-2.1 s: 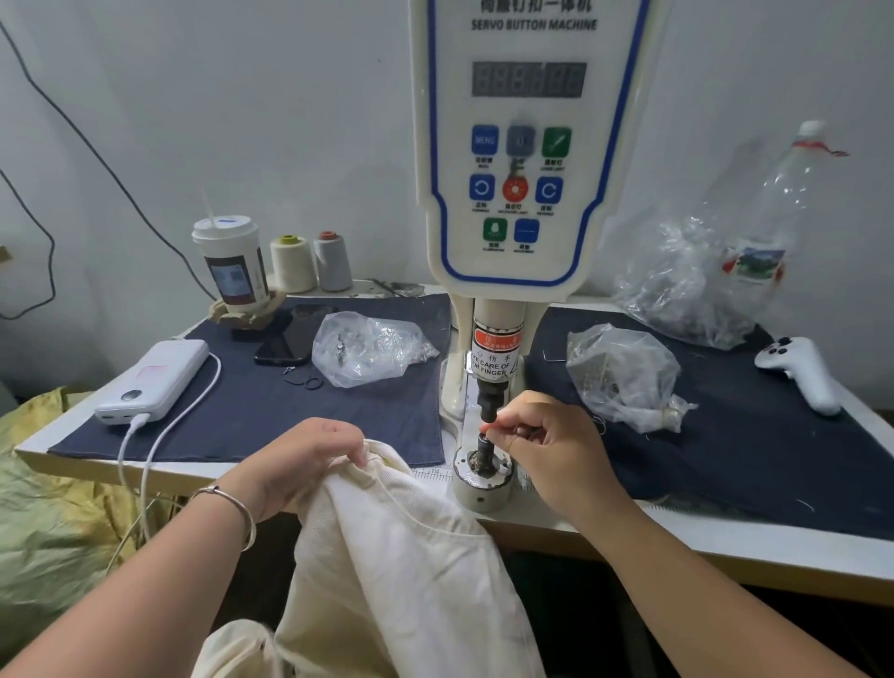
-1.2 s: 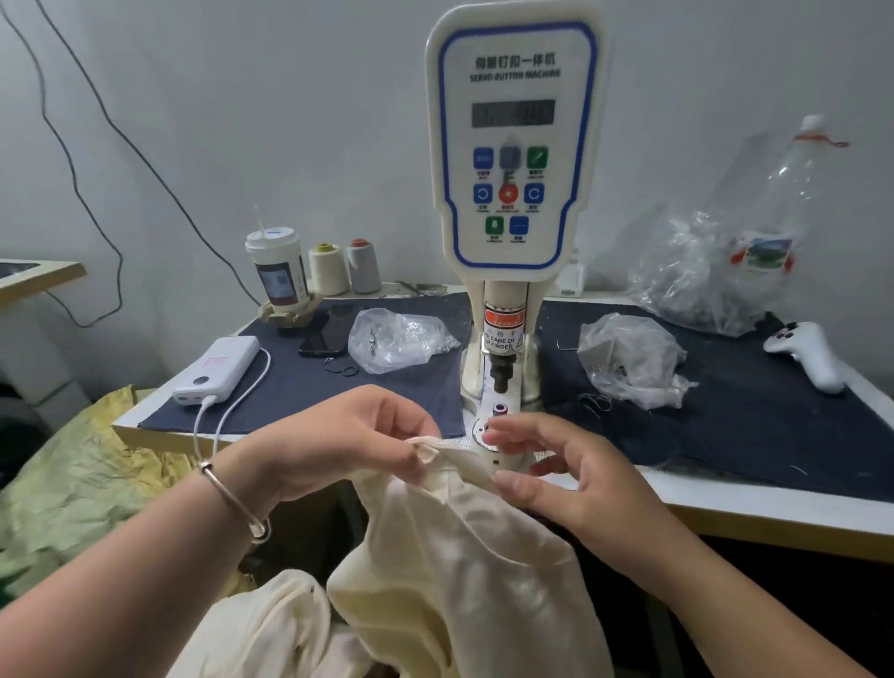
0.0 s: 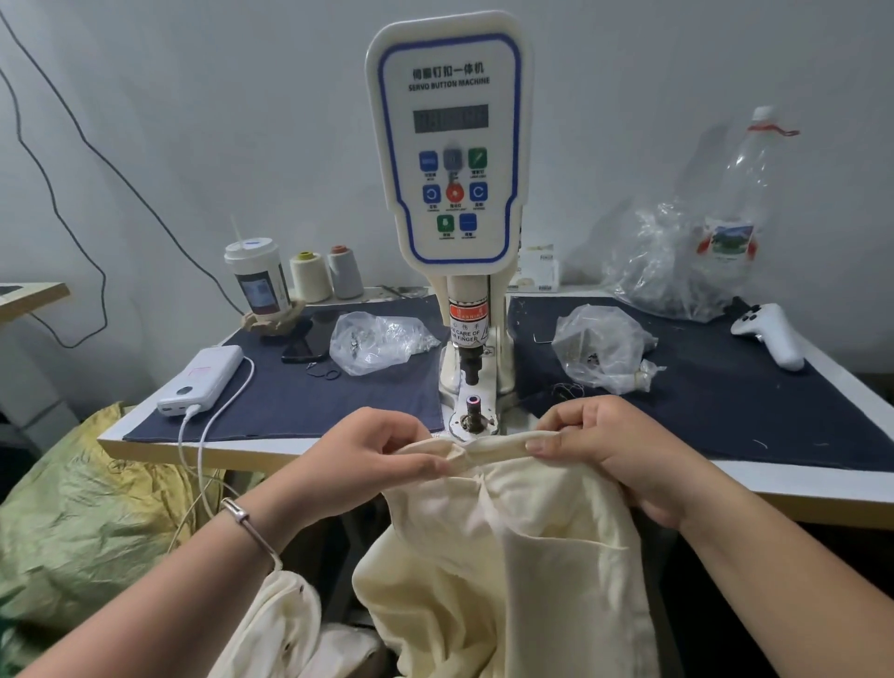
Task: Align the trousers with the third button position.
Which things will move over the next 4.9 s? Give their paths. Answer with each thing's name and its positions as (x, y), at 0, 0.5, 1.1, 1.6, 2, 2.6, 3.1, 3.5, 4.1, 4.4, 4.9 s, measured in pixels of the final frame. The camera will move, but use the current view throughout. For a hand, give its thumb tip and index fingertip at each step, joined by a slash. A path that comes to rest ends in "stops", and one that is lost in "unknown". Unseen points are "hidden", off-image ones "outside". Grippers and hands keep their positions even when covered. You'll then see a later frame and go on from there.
cream trousers: (503, 559) (488, 499) (484, 500) stops
left hand: (457, 464)/(436, 469) (454, 393)/(431, 417) (457, 392)/(442, 415) (464, 387)/(455, 410) (447, 406)/(450, 409) (450, 416)/(447, 419) (469, 390)/(413, 422) (455, 402)/(431, 424) (450, 402)/(459, 415) (449, 397)/(447, 416) (458, 387)/(426, 425)
right hand: (520, 454)/(528, 454) (509, 384)/(514, 390) (511, 391)/(514, 402) (510, 398)/(513, 404) (512, 397)/(514, 404) (513, 397)/(514, 405) (500, 395)/(501, 403) (510, 391)/(512, 402) stops

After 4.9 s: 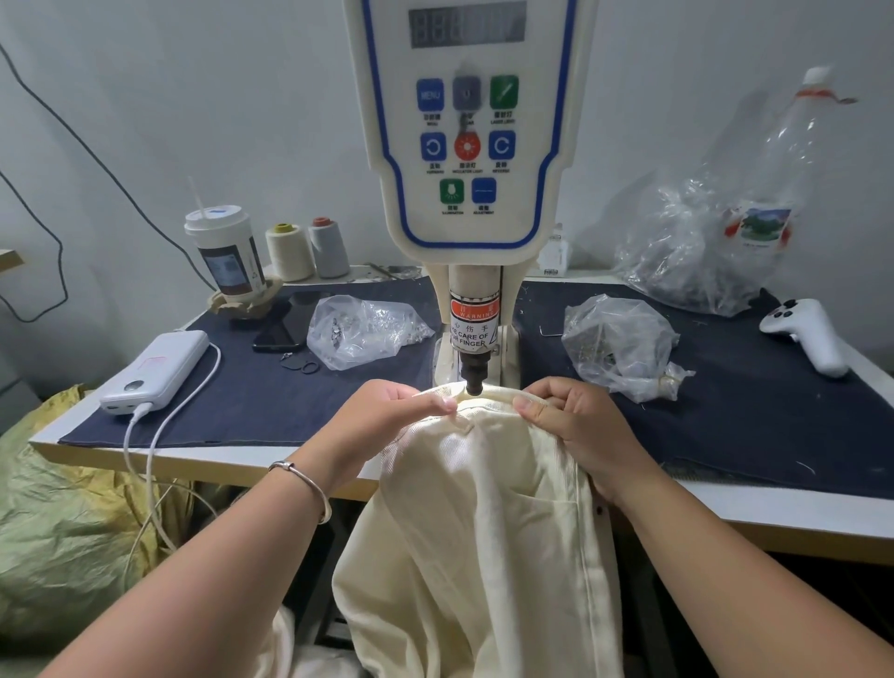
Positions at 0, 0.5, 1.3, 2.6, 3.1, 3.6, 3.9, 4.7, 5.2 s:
left hand: (459, 399)/(417, 437) (446, 413)/(442, 433) (443, 399)/(444, 416) (454, 409)/(452, 429) (450, 410)/(448, 430) (450, 410)/(439, 434) (449, 417)/(451, 433) (459, 394)/(466, 409) (449, 414)/(457, 430)

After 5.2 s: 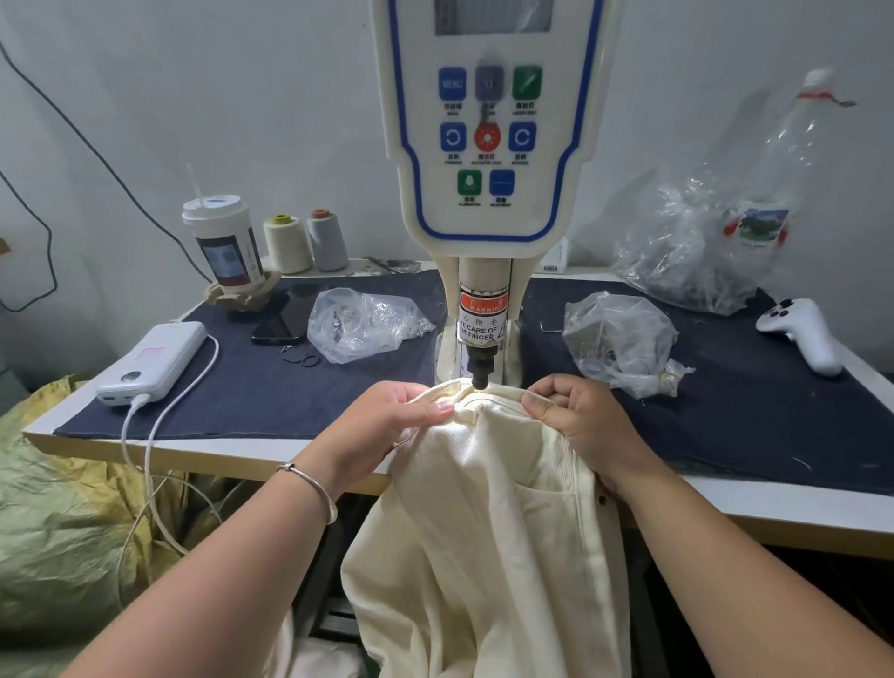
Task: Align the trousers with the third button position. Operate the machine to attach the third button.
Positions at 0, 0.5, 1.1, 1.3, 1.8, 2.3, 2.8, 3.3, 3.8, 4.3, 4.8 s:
cream trousers: (489, 531) (488, 533) (487, 529) (485, 531) (485, 534) (501, 591) outside outside outside outside (460, 597)
left hand: (454, 408)/(461, 424) (456, 408)/(460, 423) (455, 408)/(460, 425) (453, 410)/(451, 427) (453, 404)/(455, 420) (423, 475)/(431, 479) (519, 505)/(510, 505) (494, 507)/(502, 472) outside/(599, 473) outside/(569, 631) (355, 548)/(383, 535)
right hand: (518, 398)/(520, 406) (520, 398)/(522, 405) (524, 396)/(523, 407) (526, 397)/(527, 409) (529, 389)/(529, 398) (545, 444)/(541, 445) (547, 509)/(568, 492) outside/(581, 667) (842, 669)/(606, 610) (632, 547)/(528, 523) (526, 455)/(542, 445)

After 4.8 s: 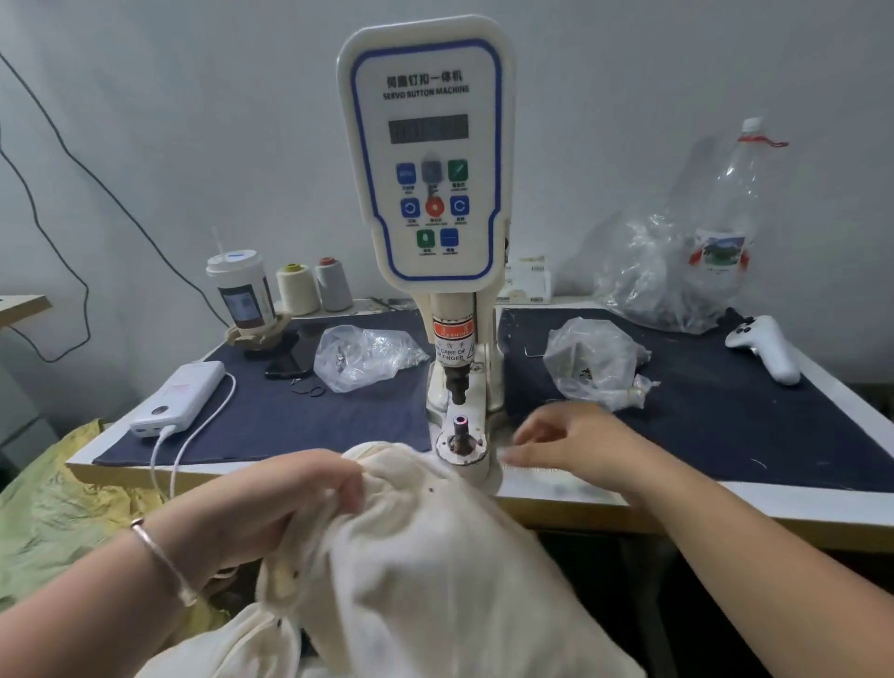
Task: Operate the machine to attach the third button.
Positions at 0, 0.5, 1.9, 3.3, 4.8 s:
cream trousers: (433, 573) (413, 514) (416, 526) (401, 501) (411, 515)
small metal button cap: hidden hidden (483, 397) (459, 405) hidden
left hand: (344, 530)/(370, 525) (386, 453)/(394, 460) stops
right hand: (495, 458)/(512, 452) (580, 377)/(583, 372) (477, 407)/(478, 414) (463, 412)/(460, 413) (561, 405)/(564, 415)

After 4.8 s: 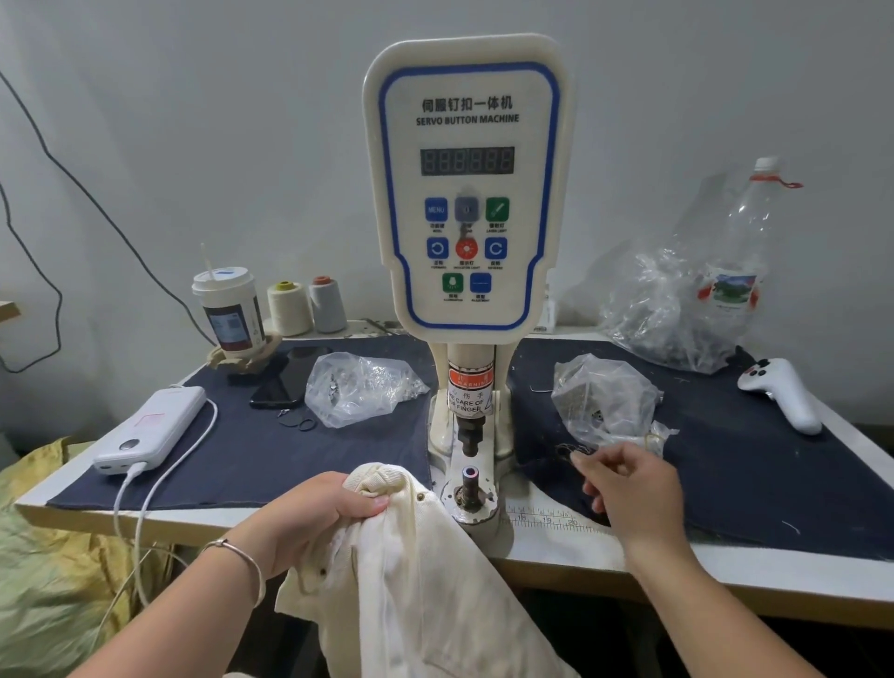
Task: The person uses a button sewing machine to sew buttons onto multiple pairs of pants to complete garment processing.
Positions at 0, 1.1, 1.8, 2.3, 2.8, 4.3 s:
cream trousers: (412, 580) (394, 557) (395, 554) (397, 550) (394, 544) (395, 563)
small metal button cap: hidden hidden hidden (501, 463) (485, 456) (479, 456)
right hand: (579, 455)/(583, 467) (592, 415)/(591, 424) (615, 422)/(610, 431) (497, 472)/(494, 477) (472, 467)/(477, 473) (487, 471)/(475, 462)

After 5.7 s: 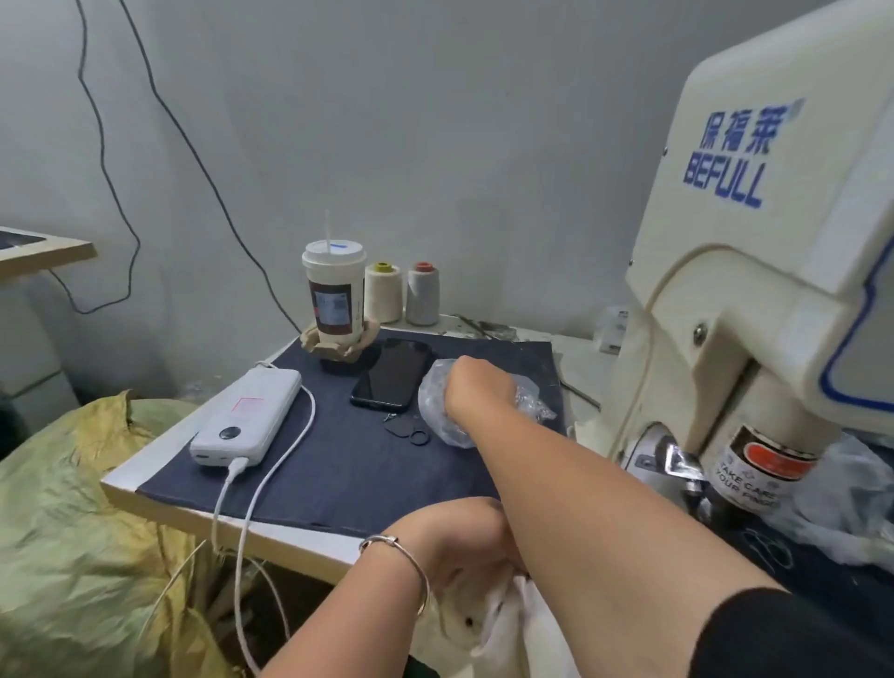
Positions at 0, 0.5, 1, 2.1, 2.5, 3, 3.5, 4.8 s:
cream trousers: (506, 622) (505, 633) (504, 645) outside outside outside outside outside
right hand: (446, 406)/(448, 406) (456, 406)/(452, 411) (452, 421)/(451, 418) (550, 590)/(556, 596) (872, 637)/(877, 633) (821, 604)/(800, 578) (809, 587)/(808, 589) (693, 551)/(696, 550)

